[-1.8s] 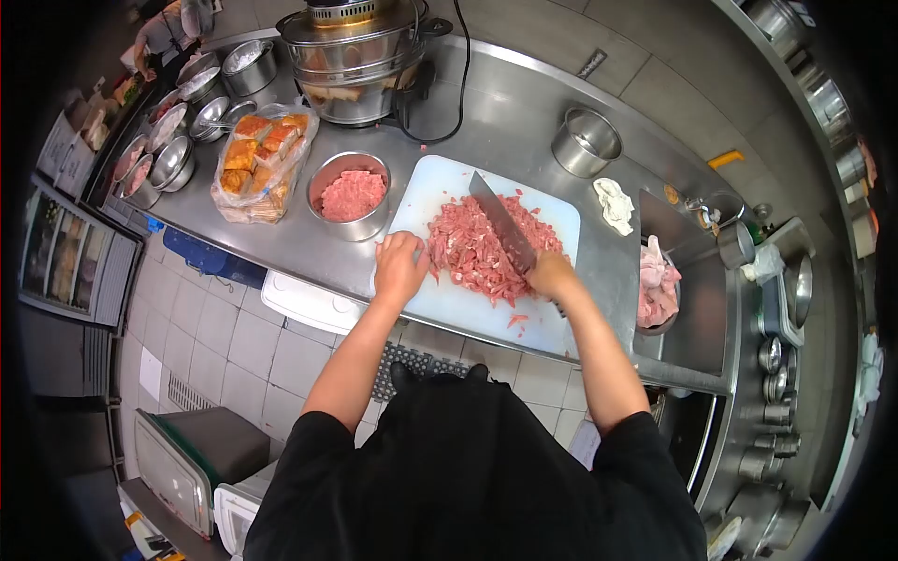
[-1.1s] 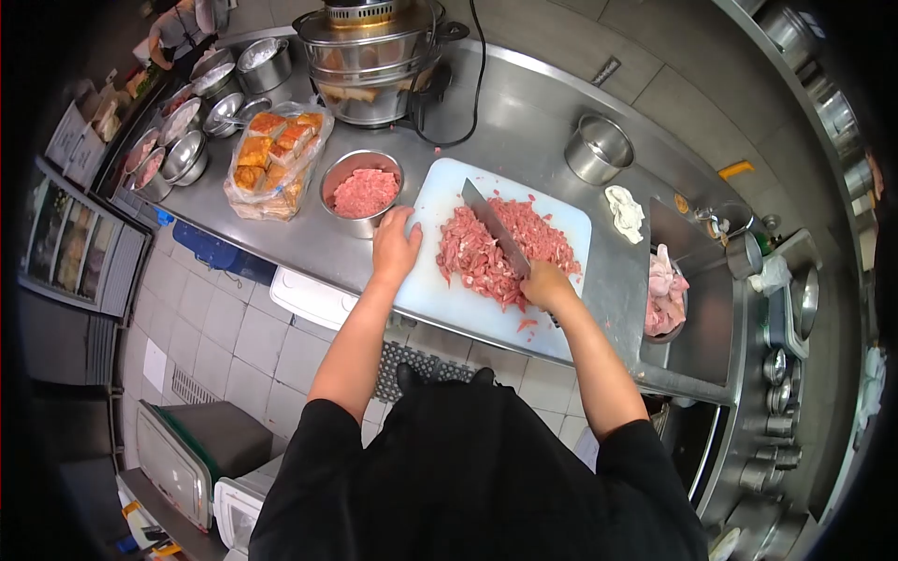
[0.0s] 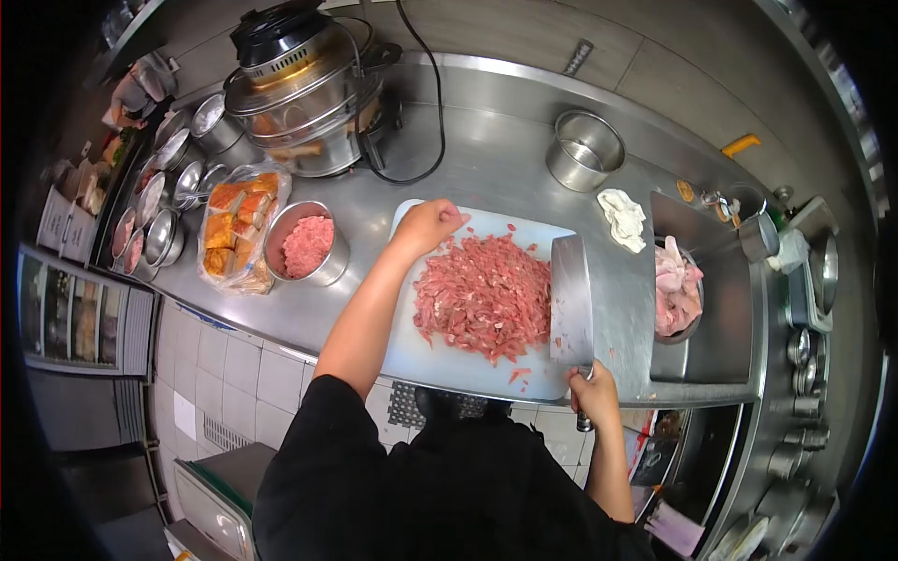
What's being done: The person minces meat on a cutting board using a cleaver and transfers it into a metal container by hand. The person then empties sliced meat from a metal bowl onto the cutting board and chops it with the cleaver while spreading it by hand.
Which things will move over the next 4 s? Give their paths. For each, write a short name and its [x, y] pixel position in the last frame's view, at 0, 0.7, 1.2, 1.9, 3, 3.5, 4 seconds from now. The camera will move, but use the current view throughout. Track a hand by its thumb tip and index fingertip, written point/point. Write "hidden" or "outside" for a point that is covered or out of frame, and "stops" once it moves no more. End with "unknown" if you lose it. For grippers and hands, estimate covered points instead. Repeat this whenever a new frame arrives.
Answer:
steel cleaver: [571, 306] [501, 272] [504, 281] [591, 283] [527, 248] [502, 292] [508, 279]
left hand: [463, 218]/[456, 217] [360, 268]/[361, 266] [348, 335]/[349, 335] [506, 333]/[528, 322] [466, 304]/[466, 293] [456, 309]/[455, 294] [453, 305]/[450, 295]
right hand: [570, 368]/[569, 369] [521, 314]/[530, 304] [529, 323]/[536, 310] [591, 339]/[591, 336] [541, 322]/[547, 301] [523, 317]/[530, 299] [540, 327]/[540, 307]

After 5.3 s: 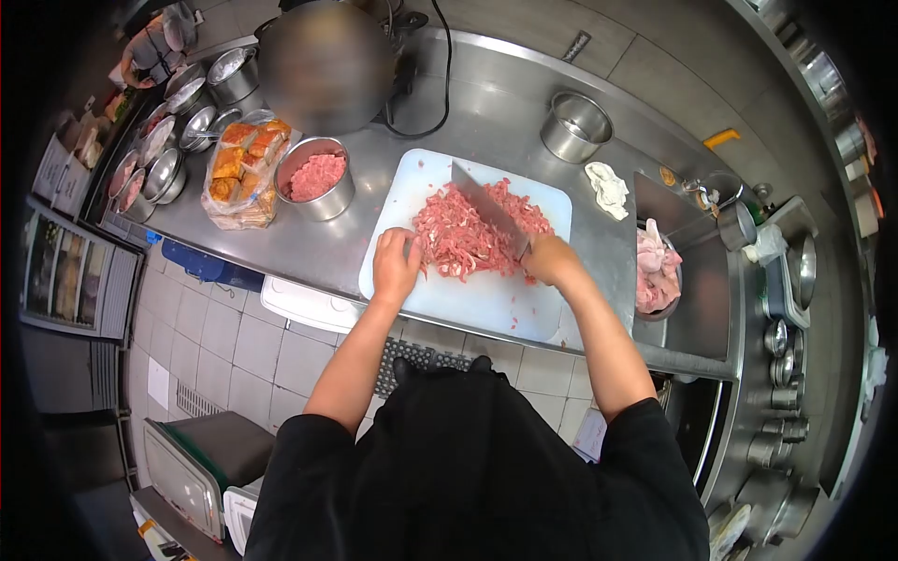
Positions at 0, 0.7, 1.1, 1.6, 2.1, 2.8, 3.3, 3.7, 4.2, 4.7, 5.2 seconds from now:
steel cleaver: [494, 213] [522, 189] [490, 224] [476, 226] [568, 218] [496, 196] [507, 182] [506, 231] [509, 148] [506, 163] [494, 226]
pile of chopped raw meat: [476, 230] [476, 230] [476, 230] [481, 234] [499, 232] [479, 238] [474, 231] [487, 226] [478, 229] stops
left hand: [417, 239]/[412, 235] [417, 238]/[411, 236] [414, 235]/[409, 232] [415, 229]/[406, 220] [503, 232]/[498, 203] [422, 263]/[419, 257] [478, 298]/[486, 272] [467, 224]/[465, 194] [412, 242]/[404, 219] [380, 204]/[375, 194] [447, 143]/[437, 136]
right hand: [529, 252]/[526, 245] [540, 242]/[543, 236] [514, 267]/[516, 261] [499, 268]/[500, 261] [565, 280]/[565, 275] [519, 252]/[520, 232] [514, 247]/[518, 237] [525, 282]/[528, 267] [510, 222]/[522, 207] [510, 239]/[523, 217] [503, 280]/[509, 269]

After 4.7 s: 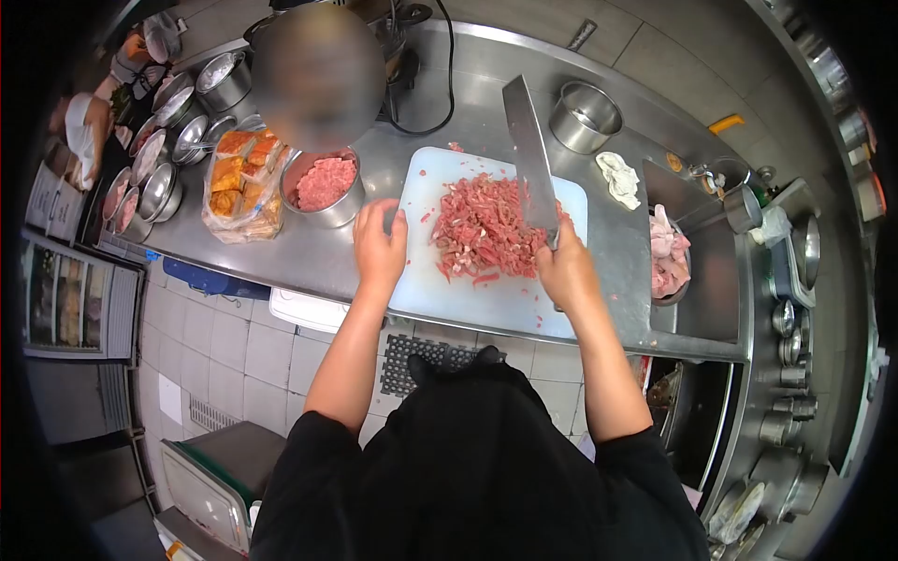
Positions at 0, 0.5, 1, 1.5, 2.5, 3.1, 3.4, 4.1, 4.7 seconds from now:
steel cleaver: [532, 164] [516, 225] [534, 240] [595, 244] [528, 206] [599, 259] [581, 223] [560, 258] [534, 227]
left hand: [401, 212]/[394, 201] [462, 141]/[449, 133] [518, 161]/[515, 156] [477, 157]/[474, 151] [457, 116]/[450, 113] [537, 161]/[536, 160] [490, 150]/[491, 149] [508, 195]/[514, 190] [471, 227]/[467, 184]
right hand: [540, 242]/[551, 219] [529, 280]/[532, 269] [526, 305]/[530, 303] [583, 308]/[595, 300] [554, 262]/[558, 253] [593, 315]/[601, 311] [573, 280]/[585, 261] [547, 319]/[561, 314] [553, 281]/[557, 270]

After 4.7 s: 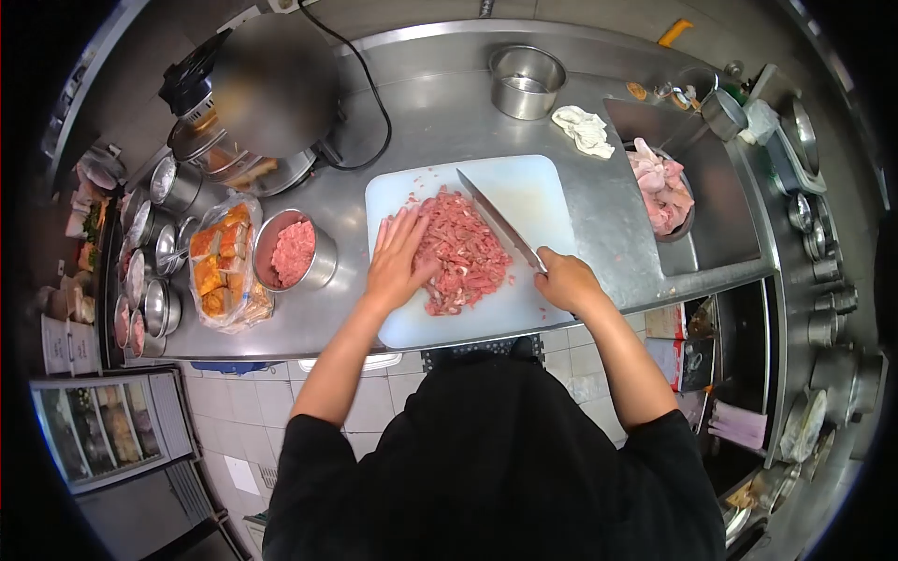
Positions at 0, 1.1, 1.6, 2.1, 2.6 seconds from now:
steel cleaver: [502, 224] [542, 209] [558, 224] [559, 222] [556, 237]
pile of chopped raw meat: [456, 251] [479, 243] [476, 254] [456, 246] [504, 272]
left hand: [435, 251]/[417, 209] [481, 200]/[471, 188] [523, 169]/[506, 151] [536, 240]/[505, 203] [610, 210]/[599, 176]
right hand: [539, 274]/[540, 259] [573, 257]/[574, 243] [584, 277]/[582, 267] [588, 276]/[586, 269] [581, 275]/[579, 266]

